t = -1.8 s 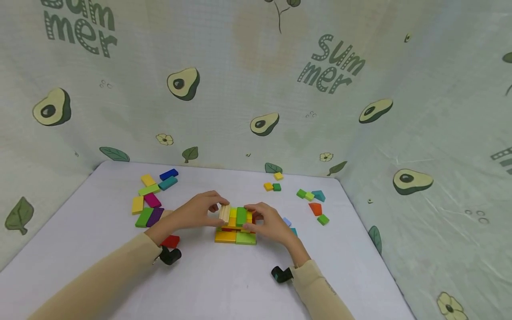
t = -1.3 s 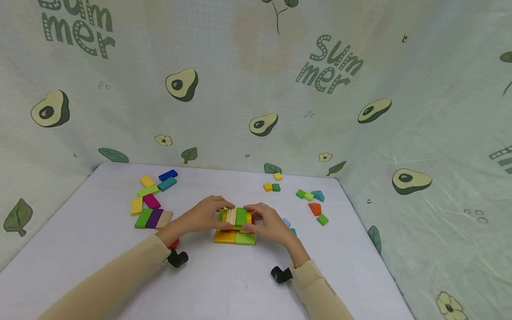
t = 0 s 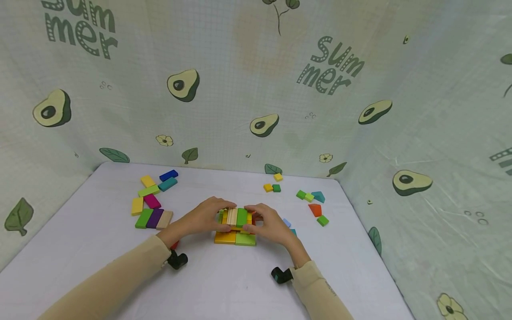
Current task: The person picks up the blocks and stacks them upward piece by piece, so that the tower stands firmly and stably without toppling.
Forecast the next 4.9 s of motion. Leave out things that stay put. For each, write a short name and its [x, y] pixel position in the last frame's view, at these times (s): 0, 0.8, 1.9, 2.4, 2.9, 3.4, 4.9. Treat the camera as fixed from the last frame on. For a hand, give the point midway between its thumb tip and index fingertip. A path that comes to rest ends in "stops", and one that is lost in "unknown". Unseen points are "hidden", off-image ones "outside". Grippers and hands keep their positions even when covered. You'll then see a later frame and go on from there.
plain tan wooden block: [165, 220] [165, 220] [174, 221] [186, 219] [201, 209] [232, 209] [238, 209]
left hand: [234, 221] [171, 220] [178, 226] [183, 222] [198, 212] [231, 213] [218, 210]

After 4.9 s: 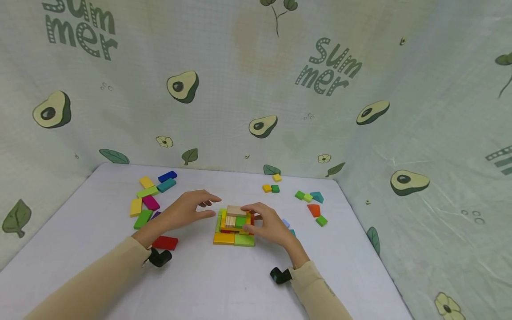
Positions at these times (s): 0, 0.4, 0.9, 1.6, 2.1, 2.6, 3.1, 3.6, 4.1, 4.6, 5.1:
red rectangular block: [165, 243] [165, 243] [165, 242] [185, 229] [220, 218] [232, 218] [234, 219] stops
left hand: [217, 211] [180, 228] [163, 251] [182, 233] [219, 222] [232, 223] stops

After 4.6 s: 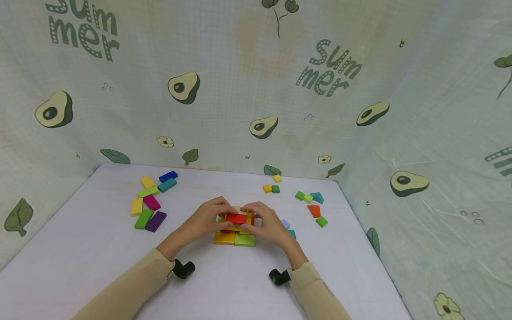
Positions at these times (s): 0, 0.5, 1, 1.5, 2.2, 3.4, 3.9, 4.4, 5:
purple rectangular block: [156, 221] [156, 221] [156, 221] [156, 220] [162, 221] [225, 204] [233, 206] stops
left hand: [235, 223] [234, 224] [189, 211] [154, 224] [162, 225] [227, 208] [231, 209] stops

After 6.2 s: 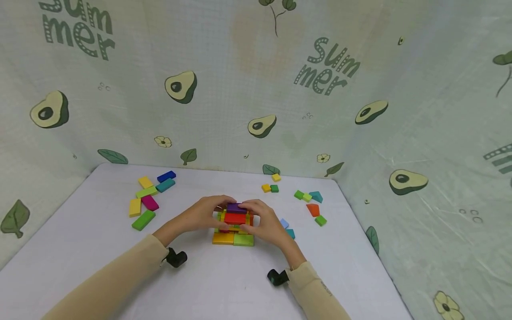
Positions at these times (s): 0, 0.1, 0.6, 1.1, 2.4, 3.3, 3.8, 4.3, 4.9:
green rectangular block: [144, 220] [144, 220] [144, 220] [144, 220] [183, 217] [234, 216] stops
left hand: [234, 218] [233, 218] [233, 218] [210, 207] [181, 222] [232, 221] [233, 221] [215, 209] [155, 207]

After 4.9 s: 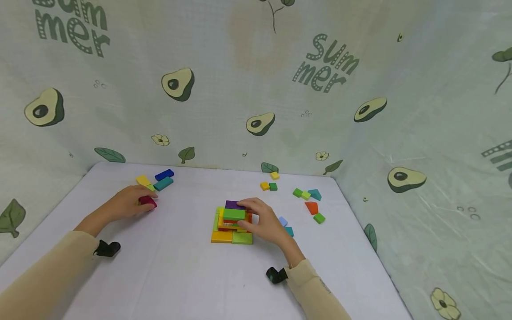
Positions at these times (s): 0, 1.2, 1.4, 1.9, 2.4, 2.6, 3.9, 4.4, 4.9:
magenta rectangular block: [148, 202] [203, 201] [218, 201] [231, 204] [235, 204] stops
left hand: [153, 206] [201, 205] [218, 205] [229, 206] [231, 206] [232, 206] [160, 194] [131, 207] [137, 211]

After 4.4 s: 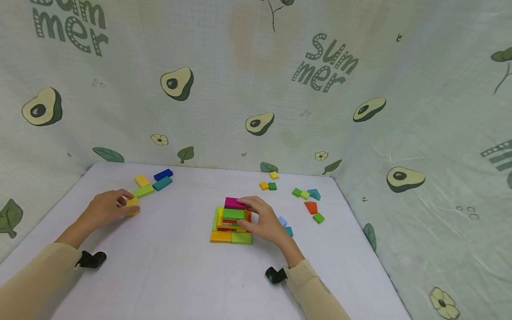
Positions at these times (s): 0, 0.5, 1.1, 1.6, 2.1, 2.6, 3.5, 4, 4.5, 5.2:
yellow rectangular block: [132, 205] [140, 206] [178, 204] [224, 208] [232, 211] stops
teal rectangular block: [162, 183] [162, 183] [162, 183] hidden hidden hidden hidden [164, 182] [169, 190] [208, 196]
left hand: [130, 206] [136, 210] [175, 208] [225, 212] [231, 215] [232, 211] [182, 188] [161, 184] [166, 192] [208, 199]

